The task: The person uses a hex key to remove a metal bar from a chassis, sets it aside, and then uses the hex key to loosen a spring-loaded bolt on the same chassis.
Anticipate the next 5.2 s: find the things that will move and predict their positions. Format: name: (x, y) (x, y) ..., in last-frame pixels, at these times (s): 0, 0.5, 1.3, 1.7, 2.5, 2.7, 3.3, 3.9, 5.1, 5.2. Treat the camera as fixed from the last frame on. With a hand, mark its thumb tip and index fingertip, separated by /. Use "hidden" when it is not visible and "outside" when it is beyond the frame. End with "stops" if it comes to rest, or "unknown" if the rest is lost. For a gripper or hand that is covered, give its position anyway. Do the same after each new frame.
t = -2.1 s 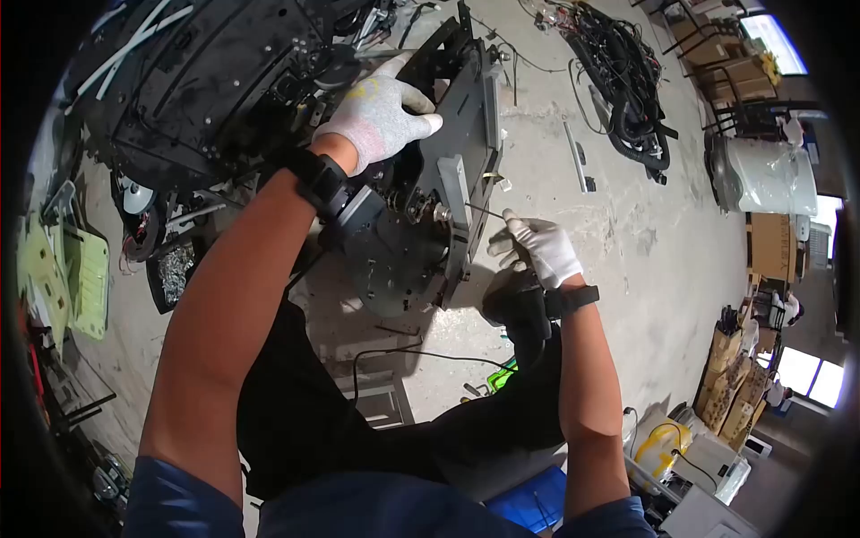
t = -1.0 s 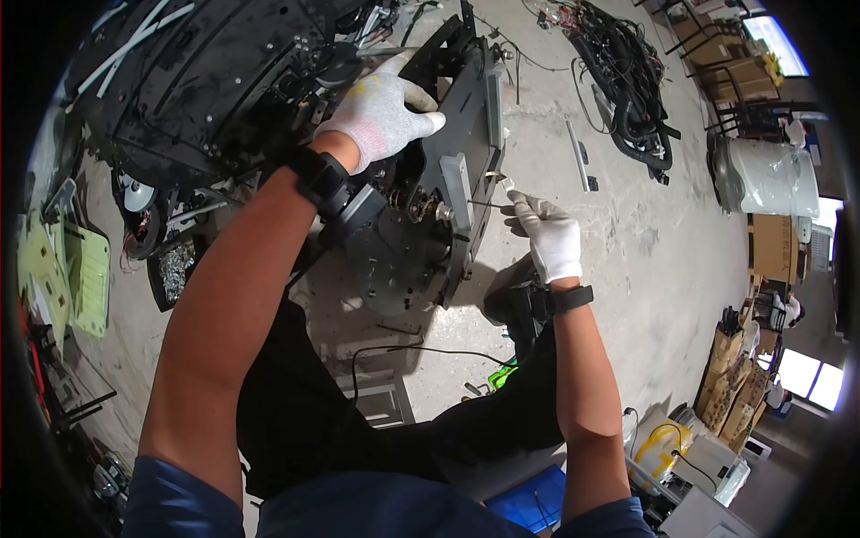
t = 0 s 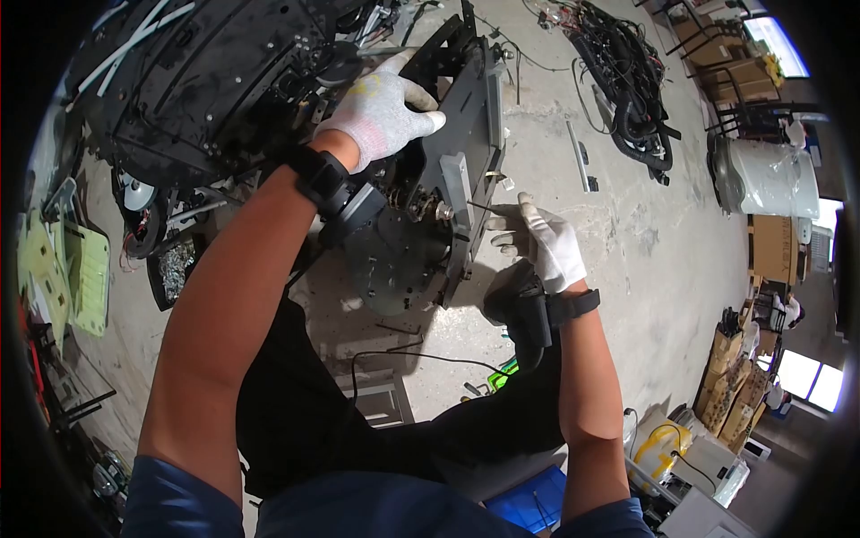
right hand: (520, 206)/(501, 208) (510, 230)/(510, 222) (507, 199)/(508, 196) (512, 196)/(517, 186) (515, 190)/(508, 189) (518, 194)/(509, 196) (519, 197)/(501, 208) (513, 214)/(506, 199) (508, 213)/(514, 210) (506, 212)/(513, 213)

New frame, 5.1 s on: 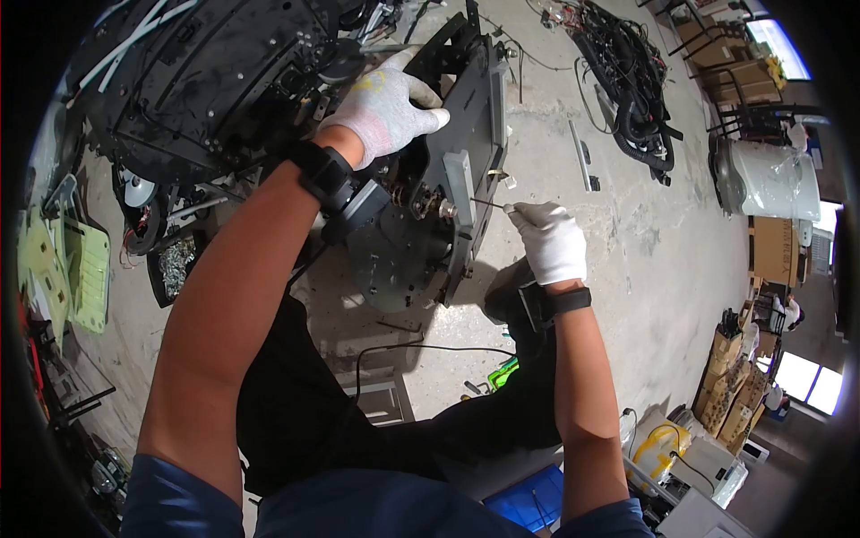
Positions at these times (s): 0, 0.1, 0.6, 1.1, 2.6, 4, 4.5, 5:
thin metal hex key: (492, 203) (492, 203) (492, 201) (495, 203) (493, 202) (491, 204) (505, 211) (522, 199)
right hand: (512, 212)/(518, 209) (510, 211)/(517, 212) (516, 194)/(509, 202) (520, 197)/(517, 189) (515, 200)/(513, 196) (513, 219)/(509, 214) (531, 226)/(525, 220) (544, 214)/(538, 212)

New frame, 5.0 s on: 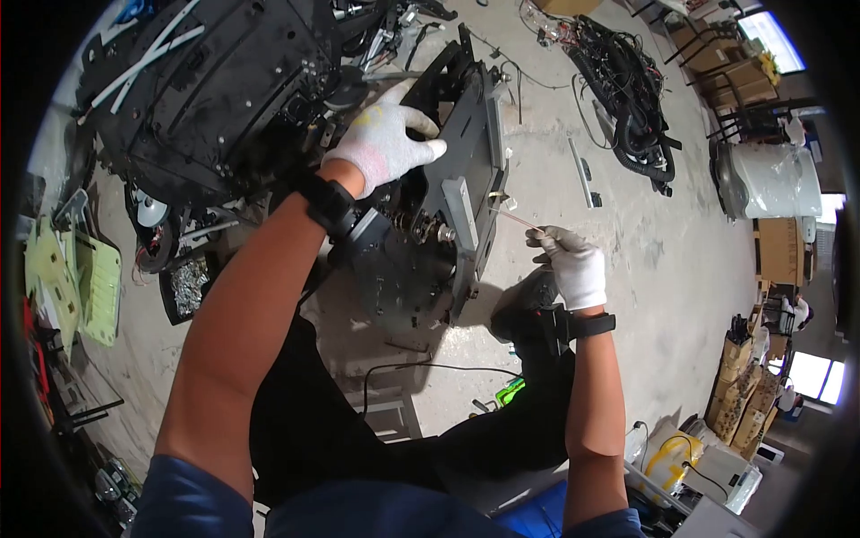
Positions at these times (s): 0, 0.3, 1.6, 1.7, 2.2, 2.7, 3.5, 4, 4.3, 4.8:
thin metal hex key: (519, 221) (525, 206) (485, 186) (490, 196) (532, 195) (532, 196) (544, 233) (505, 259) (499, 256) (491, 250)
left hand: (438, 147)/(427, 135) (441, 143)/(434, 126) (464, 199)/(473, 159) (465, 202)/(474, 174) (182, 177)/(185, 156) (162, 284)/(159, 275) (253, 142)/(255, 101) (421, 130)/(391, 93) (411, 129)/(391, 84) (426, 134)/(394, 88)
right hand: (540, 234)/(535, 232) (542, 220)/(534, 218) (511, 215)/(505, 210) (511, 220)/(507, 216) (545, 222)/(531, 218) (540, 220)/(528, 220) (560, 244)/(543, 250) (524, 264)/(520, 279) (518, 262)/(514, 274) (505, 253)/(501, 261)

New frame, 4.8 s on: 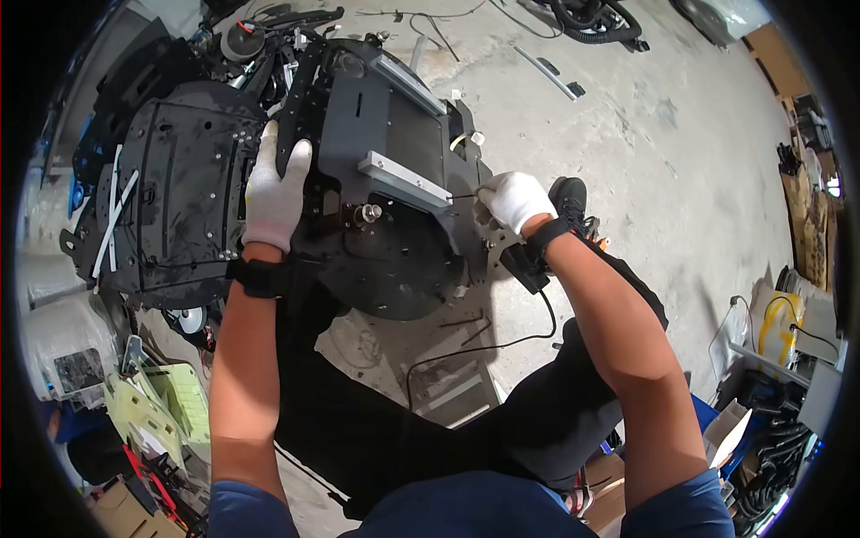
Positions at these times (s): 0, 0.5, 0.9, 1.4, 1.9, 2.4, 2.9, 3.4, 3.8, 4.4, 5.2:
right hand: (478, 192)/(483, 201) (475, 192)/(479, 208) (473, 195)/(484, 201) (476, 193)/(483, 198) (475, 200)/(481, 205) (494, 209)/(483, 199) (488, 199)/(481, 195) stops

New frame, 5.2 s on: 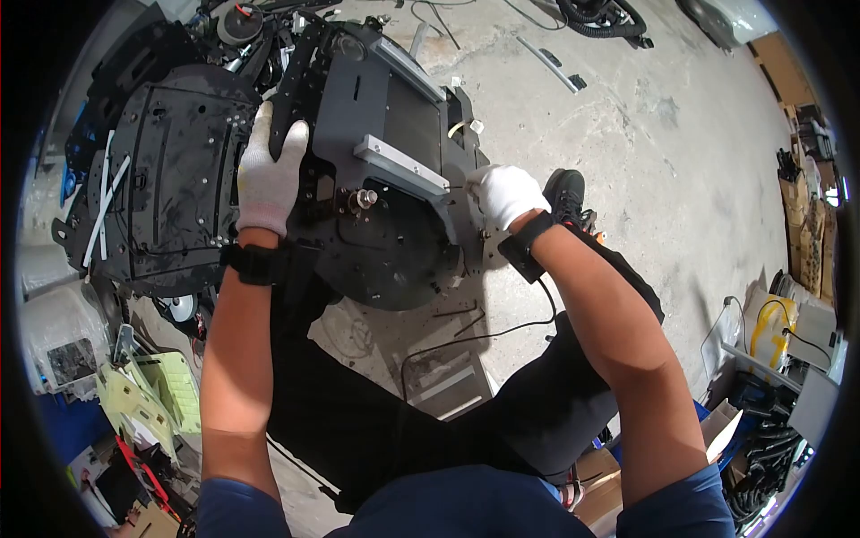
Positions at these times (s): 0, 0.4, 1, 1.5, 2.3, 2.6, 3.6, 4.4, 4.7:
left hand: (299, 123)/(267, 106) (301, 124)/(266, 106) (298, 124)/(266, 107) (299, 124)/(263, 103) (299, 125)/(267, 105) (303, 124)/(271, 105) (319, 132)/(293, 108) (299, 134)/(270, 108) (290, 134)/(265, 109)
right hand: (482, 189)/(478, 189) (476, 183)/(469, 181) (470, 182)/(470, 155) (488, 166)/(497, 143) (487, 165)/(477, 172) (466, 176)/(470, 179) (469, 164)/(467, 168) (490, 168)/(490, 156) (474, 175)/(483, 156)

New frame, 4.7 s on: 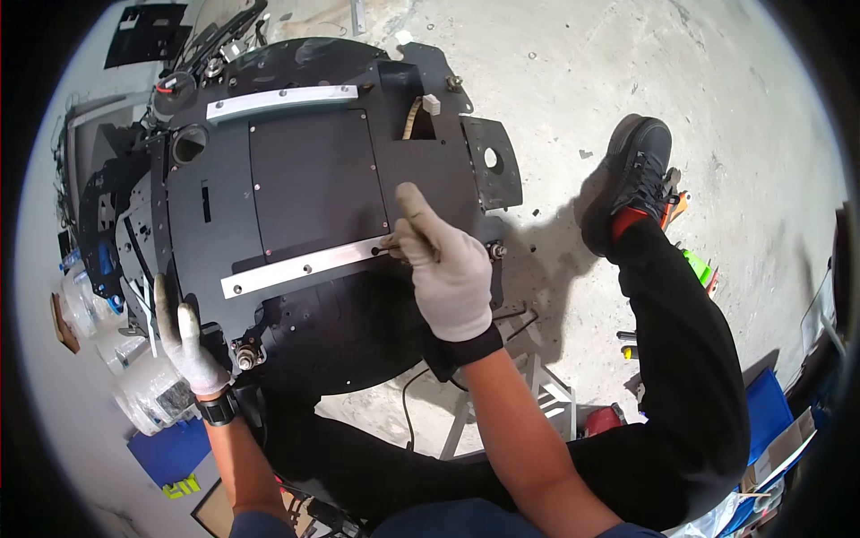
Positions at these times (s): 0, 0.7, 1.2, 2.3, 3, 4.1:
thin metal hex key: (388, 249) (389, 251) (405, 238) (390, 250) (389, 244) (398, 230)
black metal chassis with silver bars: (322, 222) (326, 220) (324, 219) (318, 227) (246, 307) (249, 313)
left hand: (177, 306)/(159, 277) (178, 309)/(158, 280) (178, 309)/(158, 279) (182, 305)/(162, 277) (188, 301)/(166, 270) (194, 293)/(166, 266)
right hand: (400, 231)/(406, 192) (396, 234)/(407, 193) (426, 223)/(444, 174) (400, 231)/(406, 191) (391, 232)/(408, 219) (415, 229)/(412, 203)

